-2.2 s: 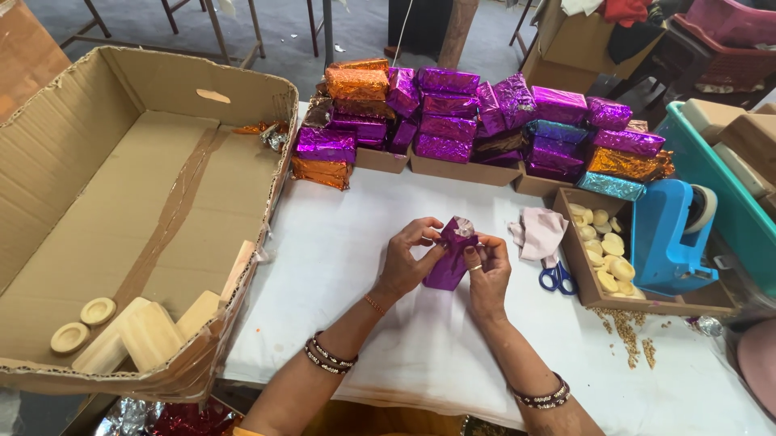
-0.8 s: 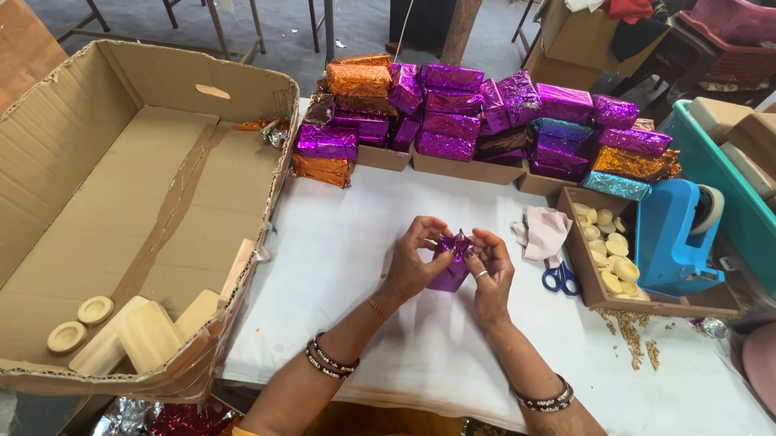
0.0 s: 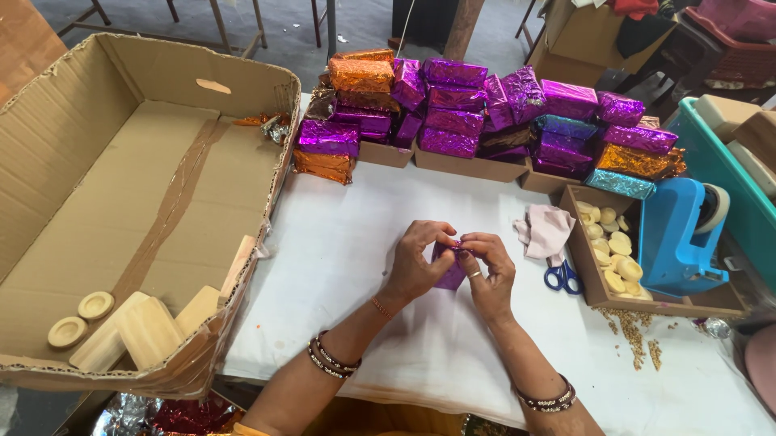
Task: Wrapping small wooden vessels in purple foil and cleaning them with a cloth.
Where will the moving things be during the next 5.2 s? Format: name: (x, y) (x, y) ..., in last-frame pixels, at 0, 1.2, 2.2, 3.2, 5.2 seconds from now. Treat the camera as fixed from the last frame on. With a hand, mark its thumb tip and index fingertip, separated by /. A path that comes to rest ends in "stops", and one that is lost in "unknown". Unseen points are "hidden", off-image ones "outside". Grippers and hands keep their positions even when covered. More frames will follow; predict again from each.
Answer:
purple foil-wrapped block: (450, 264) (449, 261) (453, 255) (420, 215) (657, 315)
left hand: (448, 250)/(449, 246) (449, 247)/(454, 237) (450, 250)/(454, 234) (387, 200)/(391, 197) (710, 358)/(737, 344)
right hand: (461, 253)/(461, 247) (461, 252)/(462, 243) (461, 253)/(462, 235) (485, 240)/(484, 228) unknown

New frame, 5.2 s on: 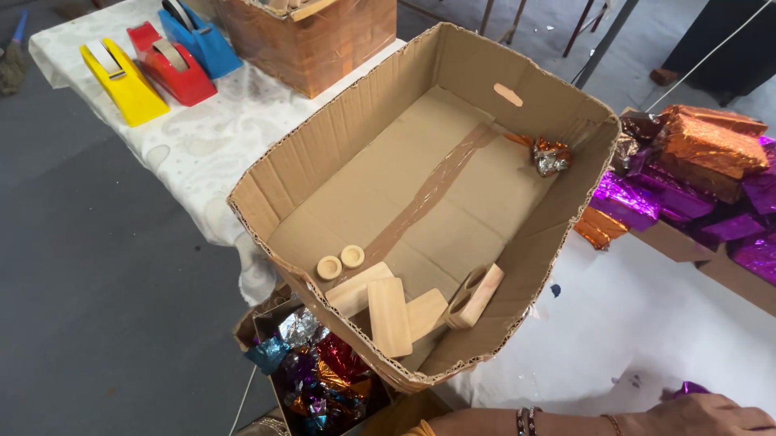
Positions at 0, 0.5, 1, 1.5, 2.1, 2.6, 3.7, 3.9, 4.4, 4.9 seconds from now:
purple foil-wrapped block: (691, 390) (629, 345) (471, 306) (461, 305) stops
left hand: outside (628, 366)/(636, 352) (467, 298)/(469, 289) (454, 298)/(455, 290) stops

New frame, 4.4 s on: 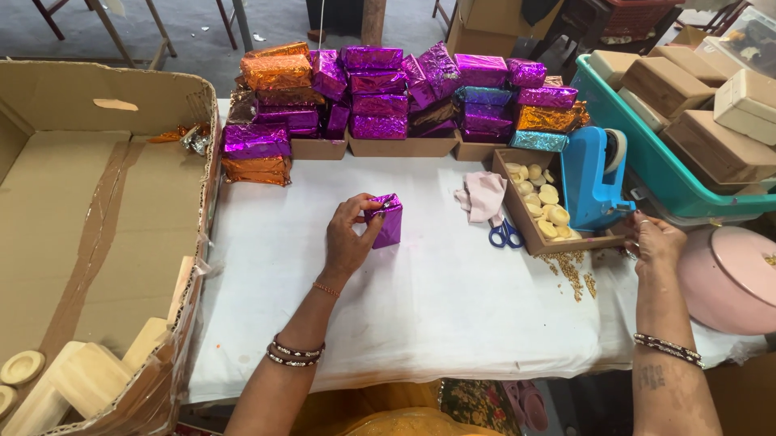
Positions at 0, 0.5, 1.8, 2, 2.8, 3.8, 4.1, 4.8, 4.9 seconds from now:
purple foil-wrapped block: (386, 220) (385, 220) (385, 221) (387, 221) (387, 222) (409, 224) (412, 226) (402, 226) (403, 224)
left hand: (380, 214)/(379, 206) (379, 214)/(378, 207) (380, 215)/(379, 206) (381, 215)/(379, 207) (382, 218)/(382, 208) (408, 238)/(404, 231) (409, 239)/(404, 231) (407, 234)/(399, 216) (408, 233)/(400, 218)
right hand: (637, 211)/(635, 216) (621, 218)/(626, 217) (621, 216)/(622, 219) (622, 215)/(622, 220) (620, 221)/(623, 226) (424, 228)/(423, 235) (426, 226)/(429, 238) (451, 212)/(446, 222) (454, 199)/(447, 213)

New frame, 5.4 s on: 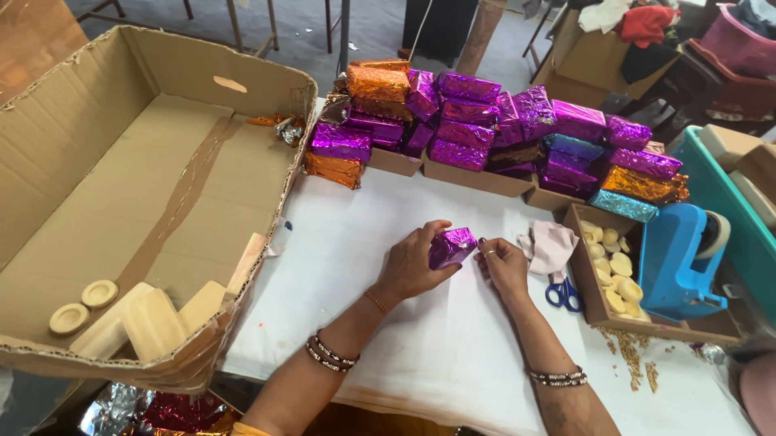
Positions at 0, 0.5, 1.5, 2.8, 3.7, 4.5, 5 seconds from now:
purple foil-wrapped block: (452, 247) (411, 223) (395, 185) stops
rectangular wooden block: (154, 325) (154, 325) (154, 325) (154, 325) (154, 325) (154, 325) (161, 309)
left hand: (457, 263)/(446, 222) (418, 227)/(402, 212) (387, 183)/(381, 180) (377, 187)/(360, 176) (388, 208)/(373, 188) outside/(429, 399) (194, 285)/(184, 242)

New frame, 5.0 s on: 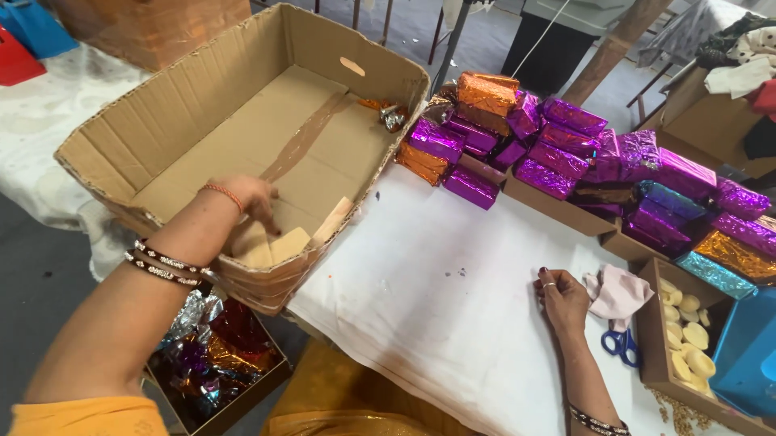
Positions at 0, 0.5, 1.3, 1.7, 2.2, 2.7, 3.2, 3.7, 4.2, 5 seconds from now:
rectangular wooden block: (251, 242) (260, 253) (345, 156) (535, 235) (531, 263) (526, 265) (512, 280) (541, 285) (523, 279) (514, 291)
pale pink cloth: (618, 293) (618, 293) (618, 293) (618, 293) (618, 293) (624, 302) (538, 265) (555, 278) (526, 267) (508, 265)
left hand: (281, 231)/(280, 193) (274, 258)/(271, 230) (318, 180)/(310, 150) (494, 241)/(487, 210) (508, 267)/(513, 245) (503, 277)/(493, 250) (512, 301)/(508, 277) (515, 300)/(511, 279) (512, 302)/(506, 280) (504, 279)/(500, 273)
right hand: (543, 272)/(539, 279) (542, 275)/(537, 282) (539, 277)/(535, 283) (541, 280)/(538, 285) (574, 278)/(569, 285) (588, 302)/(612, 287) (520, 275)/(521, 258) (566, 277)/(555, 283) (531, 274)/(531, 268) (508, 284)/(515, 261)

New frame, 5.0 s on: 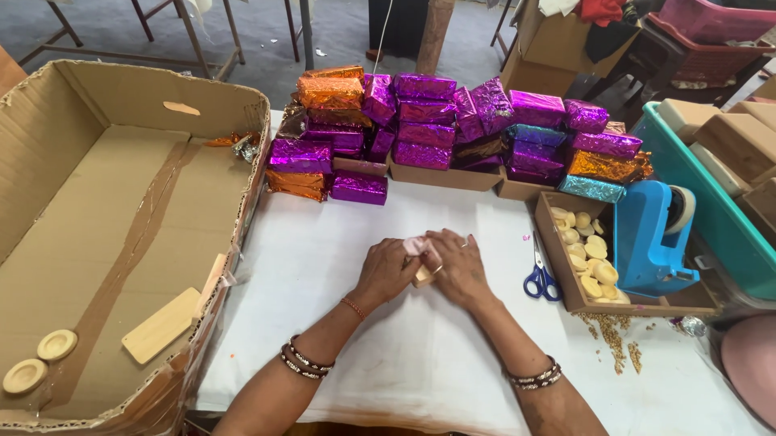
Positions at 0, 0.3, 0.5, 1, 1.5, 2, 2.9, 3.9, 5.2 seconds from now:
rectangular wooden block: (424, 274) (437, 260) (437, 260) (438, 261) (427, 272) (424, 273) (419, 276) (439, 256) (437, 254)
pale pink cloth: (417, 246) (464, 228) (461, 235) (462, 233) (422, 246) (425, 250) (414, 252) (472, 226) (460, 231)
left hand: (419, 260)/(415, 255) (434, 289)/(424, 249) (434, 285)/(421, 240) (436, 280)/(426, 240) (422, 254)/(420, 262) (434, 280)/(428, 245) (412, 257)/(413, 246) (435, 274)/(422, 246) (433, 274)/(424, 249)
right hand: (424, 263)/(423, 239) (462, 233)/(464, 235) (460, 237)/(466, 233) (461, 237)/(460, 237) (430, 262)/(430, 237) (439, 254)/(444, 236) (422, 269)/(419, 242) (472, 232)/(468, 237) (465, 234)/(462, 231)

